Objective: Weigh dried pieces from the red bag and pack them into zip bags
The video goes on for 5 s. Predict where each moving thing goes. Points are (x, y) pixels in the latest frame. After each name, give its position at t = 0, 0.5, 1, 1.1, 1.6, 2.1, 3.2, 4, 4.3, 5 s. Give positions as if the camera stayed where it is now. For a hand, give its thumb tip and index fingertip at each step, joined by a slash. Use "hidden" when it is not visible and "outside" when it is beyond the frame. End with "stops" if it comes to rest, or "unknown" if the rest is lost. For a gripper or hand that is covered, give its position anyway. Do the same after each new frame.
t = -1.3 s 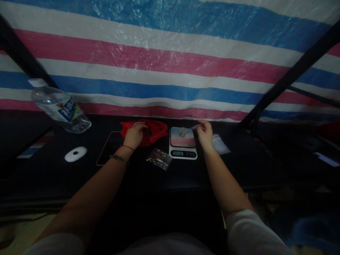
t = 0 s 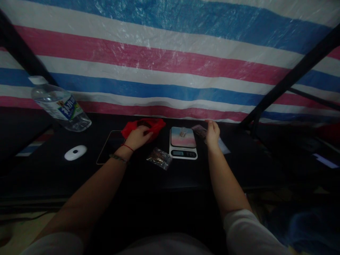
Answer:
small clear plastic cup: (182, 133) (182, 133) (178, 129) (169, 129) (146, 123) (147, 127) (185, 133) stops
clear zip bag of dried pieces: (160, 159) (160, 159) (160, 159) (160, 159) (160, 159) (160, 159) (160, 159) (160, 159) (162, 158) (161, 167)
left hand: (153, 133)/(152, 133) (152, 130)/(152, 127) (147, 129)/(151, 126) (146, 129)/(151, 126) (145, 125)/(148, 123) (146, 127)/(147, 123) (145, 128)/(147, 126) (148, 130)/(151, 127) (162, 164)/(165, 153) (161, 178)/(170, 161)
right hand: (210, 122)/(205, 121) (188, 130)/(188, 124) (178, 133)/(174, 125) (171, 133)/(167, 124) (150, 125)/(143, 123) (149, 132)/(147, 125) (190, 131)/(193, 122) (208, 123)/(209, 120) stops

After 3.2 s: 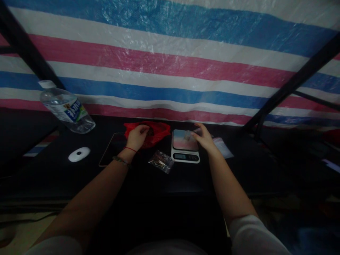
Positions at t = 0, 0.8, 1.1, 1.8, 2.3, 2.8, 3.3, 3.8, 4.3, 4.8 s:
small clear plastic cup: (187, 137) (187, 137) (187, 137) (187, 137) (187, 137) (189, 136) (194, 129) (190, 134) (185, 137) (185, 137)
clear zip bag of dried pieces: (161, 162) (161, 162) (164, 161) (163, 171) stops
left hand: (147, 131)/(149, 129) (150, 132)/(153, 130) (164, 167)/(167, 156) (163, 181)/(172, 165) (169, 156)/(173, 147) (168, 154)/(172, 148) (168, 154)/(171, 148) (168, 153)/(170, 149) stops
right hand: (192, 133)/(195, 125) (211, 126)/(211, 122) (211, 127)/(211, 123) (212, 127)/(211, 124) (196, 133)/(196, 123) (187, 136)/(187, 131) (192, 129)/(195, 124) (188, 134)/(189, 126) (201, 128)/(195, 124) (214, 127)/(204, 124)

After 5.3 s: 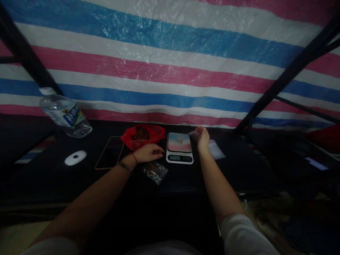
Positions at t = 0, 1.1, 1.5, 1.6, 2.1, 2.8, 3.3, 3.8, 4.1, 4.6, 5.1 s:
small clear plastic cup: (180, 140) (180, 140) (180, 140) (180, 140) (180, 140) (180, 140) (180, 140) (181, 139) (184, 135) (182, 133) (180, 138)
clear zip bag of dried pieces: (156, 171) (159, 173) (160, 171) (160, 169) (157, 155) (157, 155) (157, 155) (158, 157) (158, 155) (159, 150) (159, 150)
left hand: (162, 156)/(164, 154) (151, 192)/(168, 170) (159, 184)/(168, 170) (160, 181)/(167, 170) (161, 163)/(161, 156) (161, 162)/(161, 156) (161, 162)/(161, 156) (160, 170)/(163, 155) (161, 164)/(162, 154) (163, 157)/(164, 148) (163, 158)/(164, 148)
right hand: (205, 129)/(197, 128) (195, 130)/(192, 127) (205, 128)/(199, 127) (207, 129)/(200, 127) (201, 129)/(194, 131) (188, 140)/(189, 136) (197, 131)/(196, 127) (181, 140)/(181, 135) (183, 138)/(183, 131) (183, 137)/(182, 130) (180, 139)/(181, 132)

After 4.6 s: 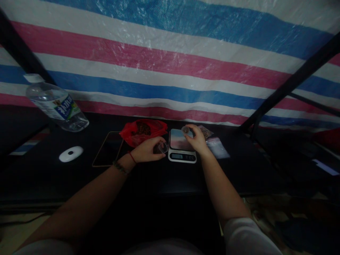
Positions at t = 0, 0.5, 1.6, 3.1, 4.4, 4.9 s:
small clear plastic cup: (185, 130) (183, 135) (183, 136) (189, 133) (201, 146) (205, 151)
clear zip bag of dried pieces: (160, 148) (160, 148) (160, 149) (160, 150) (158, 147) (171, 157)
left hand: (164, 156)/(166, 146) (165, 157)/(166, 146) (165, 157)/(166, 147) (165, 158)/(166, 148) (161, 143)/(163, 139) (172, 151)/(170, 142)
right hand: (186, 134)/(185, 126) (182, 136)/(184, 129) (198, 128)/(202, 137) (186, 136)/(187, 130) (202, 145)/(204, 138) (171, 157)/(171, 149)

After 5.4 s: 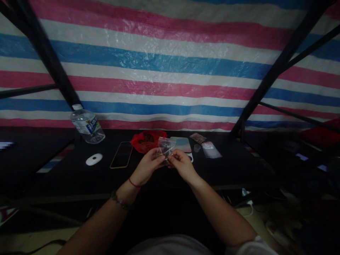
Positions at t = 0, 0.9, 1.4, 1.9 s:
clear zip bag of dried pieces: (166, 152) (168, 164) (165, 165) (165, 171)
left hand: (165, 156)/(164, 150) (166, 163)/(165, 158) (162, 158)/(159, 160) (164, 161)/(165, 163)

